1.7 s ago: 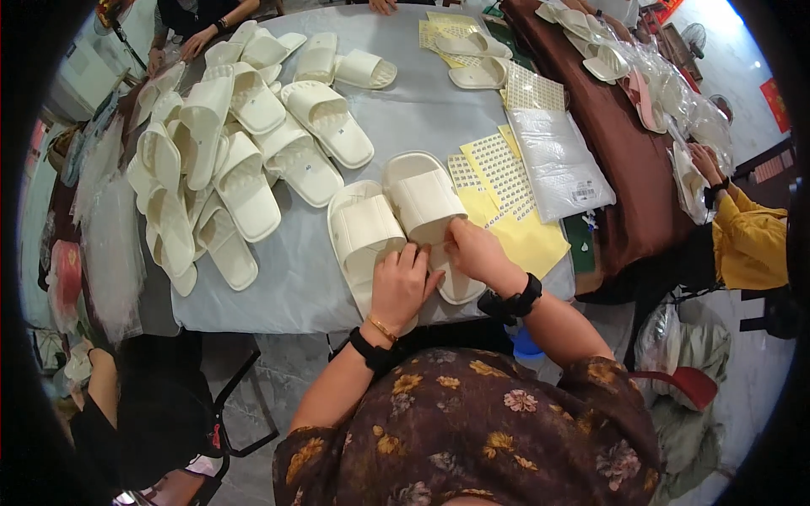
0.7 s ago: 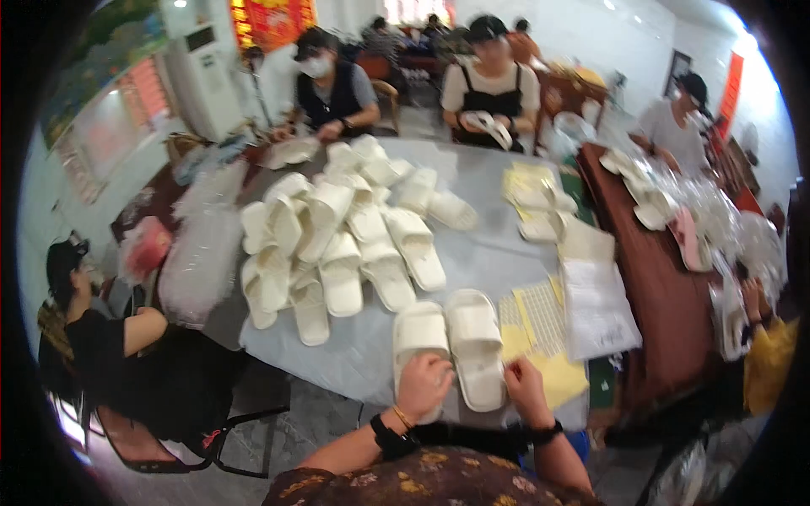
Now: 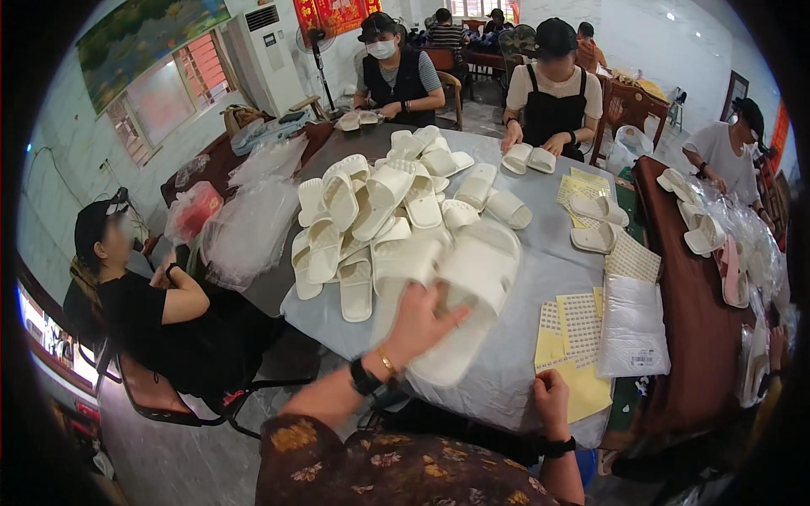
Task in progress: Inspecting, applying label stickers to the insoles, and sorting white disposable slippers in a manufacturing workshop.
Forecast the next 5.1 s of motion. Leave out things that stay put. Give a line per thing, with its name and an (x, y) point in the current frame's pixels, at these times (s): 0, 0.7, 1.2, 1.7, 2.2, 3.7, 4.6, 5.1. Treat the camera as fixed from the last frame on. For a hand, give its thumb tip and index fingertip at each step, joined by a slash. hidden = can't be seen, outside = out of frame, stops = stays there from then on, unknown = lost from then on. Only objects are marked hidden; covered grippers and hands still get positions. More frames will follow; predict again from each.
pair of white slippers: (445, 291) (352, 182) (359, 185) stops
pair of white slippers with quilted insoles: hidden hidden (724, 344) (716, 334) (702, 330) (493, 346) (496, 339) (495, 340)
left hand: (468, 311)/(446, 290) (382, 196)/(374, 186) (422, 315)/(419, 292) (446, 374)/(447, 353) (448, 373)/(447, 354) (461, 372)/(446, 332) (496, 398)/(504, 372) (499, 400)/(505, 372)
right hand: (538, 380)/(539, 379) (548, 380)/(547, 378) (555, 381)/(555, 378) (717, 358)/(733, 355) (712, 342)/(709, 334) (533, 380)/(550, 359) (513, 389)/(515, 387) (514, 394)/(519, 389)

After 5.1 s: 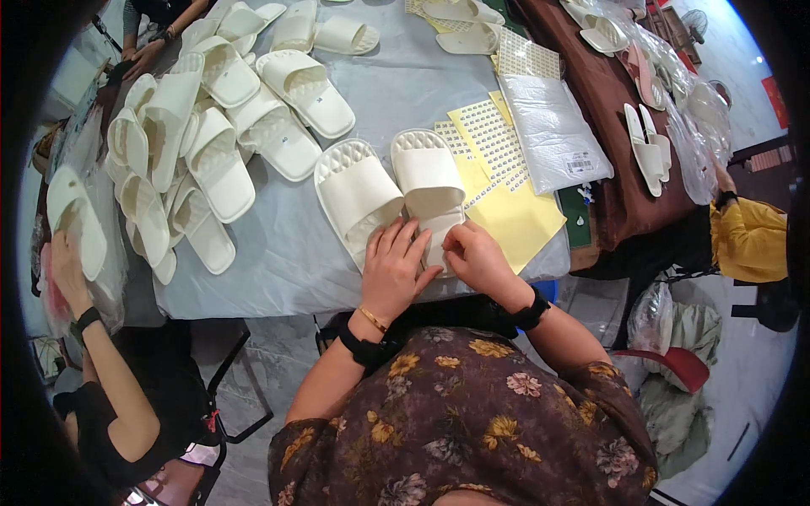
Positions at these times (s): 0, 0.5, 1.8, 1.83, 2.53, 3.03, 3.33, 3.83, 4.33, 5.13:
pair of white slippers with quilted insoles: (395, 200) (393, 199) (394, 195) (394, 195) (392, 197) (401, 205) (399, 198) (390, 149) (369, 176) (342, 210)
left hand: (437, 266)/(426, 232) (439, 266)/(428, 231) (440, 267)/(429, 233) (440, 267)/(429, 233) (425, 254)/(417, 229) (440, 228)/(403, 196) (434, 226)/(405, 196) (353, 194)/(352, 166) unknown
right hand: (449, 251)/(451, 243) (453, 246)/(452, 242) (453, 216)/(457, 211) (453, 215)/(458, 209) (526, 186)/(528, 177) (490, 220)/(489, 214) (489, 220)/(488, 216) (486, 222)/(487, 218) (487, 217)/(488, 213) (493, 216)/(493, 215)

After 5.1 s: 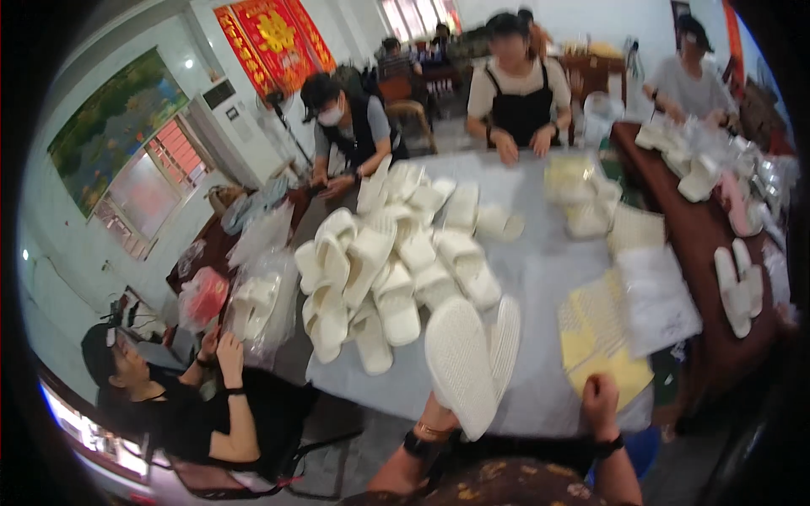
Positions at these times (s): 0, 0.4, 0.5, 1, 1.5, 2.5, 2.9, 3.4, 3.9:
pair of white slippers with quilted insoles: (471, 361) (482, 368) (483, 368) (418, 308) (326, 244) stops
left hand: (460, 385)/(463, 365) (464, 374)/(479, 361) (468, 375)/(483, 361) (420, 310)/(423, 292) (361, 240)/(357, 234) (479, 402)/(478, 387) (487, 403)/(485, 389) stops
right hand: (591, 381)/(590, 381) (584, 384)/(585, 382) (586, 383)/(587, 380) (590, 382)/(590, 380) (592, 382)/(592, 380) (691, 329)/(692, 323) (740, 304)/(759, 297) (750, 292)/(748, 292) (758, 286)/(752, 285)

